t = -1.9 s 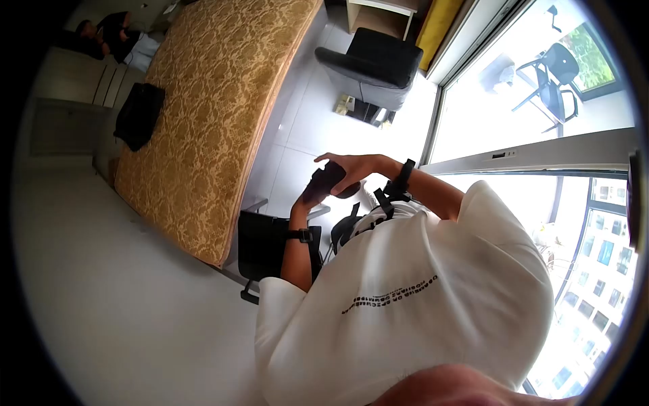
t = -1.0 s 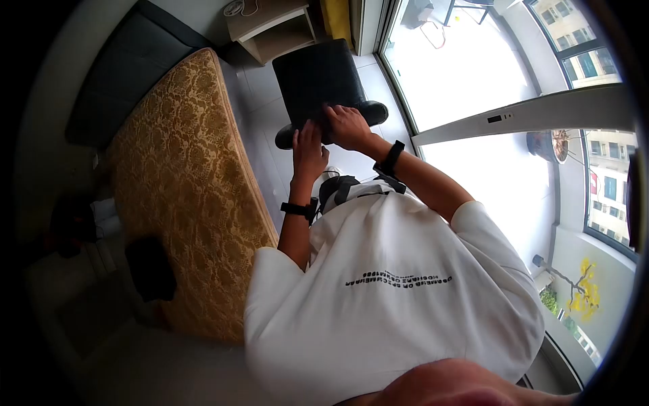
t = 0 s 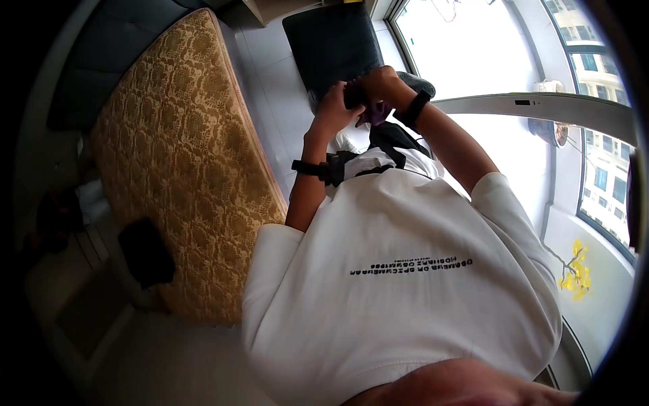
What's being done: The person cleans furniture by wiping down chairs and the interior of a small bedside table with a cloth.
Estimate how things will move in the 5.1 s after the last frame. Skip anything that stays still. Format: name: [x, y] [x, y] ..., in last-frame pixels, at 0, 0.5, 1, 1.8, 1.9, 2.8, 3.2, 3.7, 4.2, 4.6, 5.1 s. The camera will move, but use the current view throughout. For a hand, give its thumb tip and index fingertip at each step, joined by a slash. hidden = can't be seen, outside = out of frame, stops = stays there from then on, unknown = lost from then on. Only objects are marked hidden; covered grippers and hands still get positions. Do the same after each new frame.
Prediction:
purple cloth: [365, 101] [347, 80] [326, 79] [337, 77] [352, 82] [373, 87] [368, 117] [369, 110] [423, 137] [450, 141] [441, 116]
black padded swivel chair: [340, 56] [340, 56] [340, 56] [340, 56] [340, 56] [340, 56] [340, 56] [353, 66] [382, 91] [395, 110] [388, 113]
left hand: [363, 106]/[348, 86] [343, 70]/[329, 62] [305, 69]/[319, 80] [332, 70]/[326, 83] [337, 71]/[329, 84] [380, 116]/[366, 65] [337, 90]/[324, 77] [334, 105]/[317, 103] [382, 148]/[368, 141] [421, 166]/[412, 155] [409, 158]/[411, 139]
right hand: [368, 96]/[368, 90] [366, 83]/[362, 70] [344, 97]/[340, 81] [351, 107]/[344, 79] [364, 106]/[363, 77] [380, 109]/[371, 78] [391, 133]/[381, 111] [395, 124]/[383, 99] [442, 136]/[425, 126] [467, 135]/[456, 130] [454, 111]/[444, 102]

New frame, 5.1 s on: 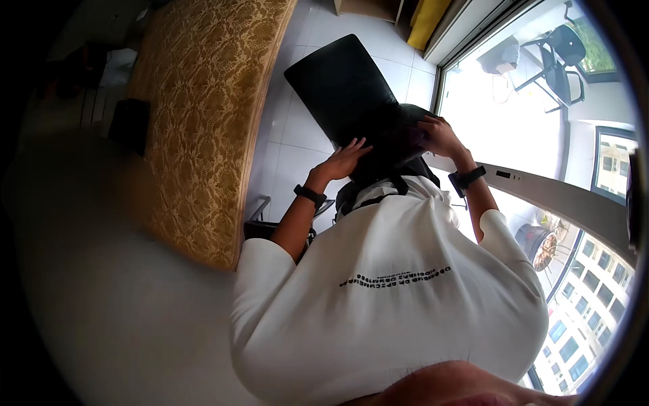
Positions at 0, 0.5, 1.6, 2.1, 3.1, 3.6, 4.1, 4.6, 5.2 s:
purple cloth: [406, 138] [397, 97] [382, 86] [362, 69] outside outside outside [374, 28] [371, 10]
black padded swivel chair: [360, 112] [357, 92] [347, 111] [338, 105] [330, 132] stops
left hand: [356, 158]/[369, 145] [343, 138]/[354, 125] [362, 149]/[352, 152] [360, 131]/[351, 140] outside outside outside outside outside
right hand: [422, 139]/[416, 127] [404, 96]/[395, 94] [390, 88]/[383, 87] [366, 68]/[362, 68] outside outside outside [367, 16]/[368, 18] [361, 5]/[363, 3]

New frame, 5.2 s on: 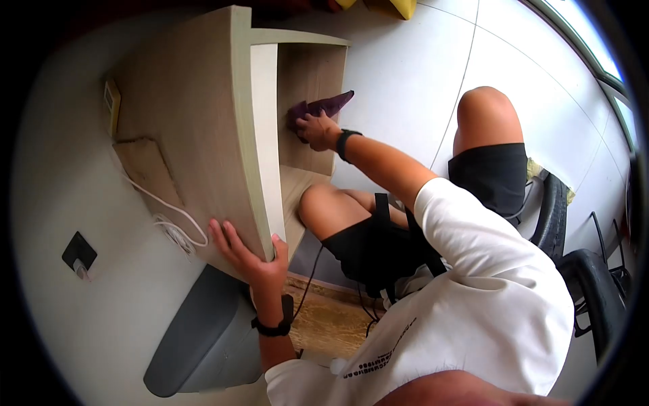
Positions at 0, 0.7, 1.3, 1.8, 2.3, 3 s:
purple cloth: [314, 110] [294, 101] [346, 62] [344, 117] [342, 168] [196, 245]
left hand: [268, 235]/[224, 219] [267, 237]/[219, 222] [261, 230]/[218, 215] [263, 230]/[226, 218] [264, 234]/[227, 219] [262, 245]/[216, 241]
right hand: [308, 141]/[299, 133] [282, 123]/[268, 114] [314, 82]/[307, 66] [319, 78]/[316, 65] [335, 162]/[335, 156] [232, 249]/[203, 252]

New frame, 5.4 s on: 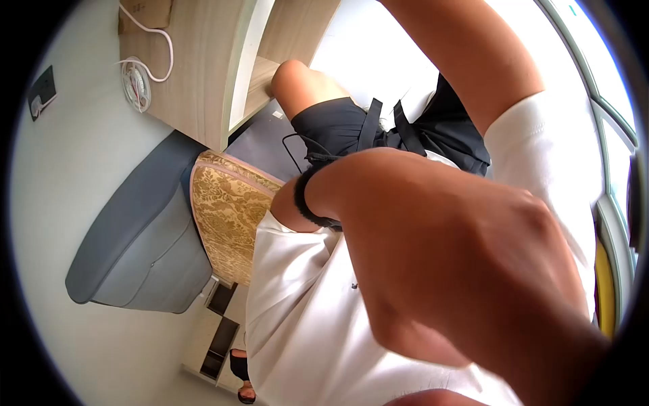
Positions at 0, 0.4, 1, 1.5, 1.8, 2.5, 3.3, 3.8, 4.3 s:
purple cloth: hidden hidden outside outside [279, 44] [281, 40] [331, 12] [296, 21] hidden

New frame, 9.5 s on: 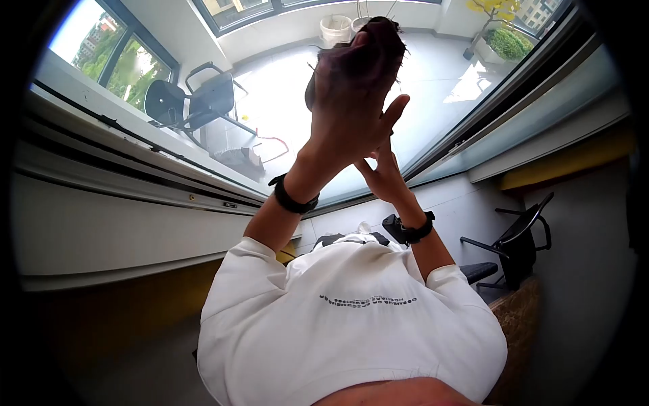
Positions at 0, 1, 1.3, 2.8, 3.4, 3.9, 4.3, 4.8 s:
purple cloth: [363, 59] [287, 164] [280, 121] [245, 161] [299, 158] [404, 176] [484, 250] [439, 312]
left hand: [407, 105]/[391, 49] [301, 186]/[307, 177] [267, 170]/[276, 161] [236, 165]/[227, 160] [281, 171]/[270, 162] [382, 180]/[377, 171] [477, 259]/[486, 253] [439, 309]/[442, 313]
right hand: [353, 157]/[367, 121] [281, 191]/[277, 179] [259, 138]/[262, 108] [299, 168]/[298, 147] [322, 170]/[329, 146] [420, 211]/[431, 199] [499, 282]/[505, 278] [461, 335]/[471, 330]

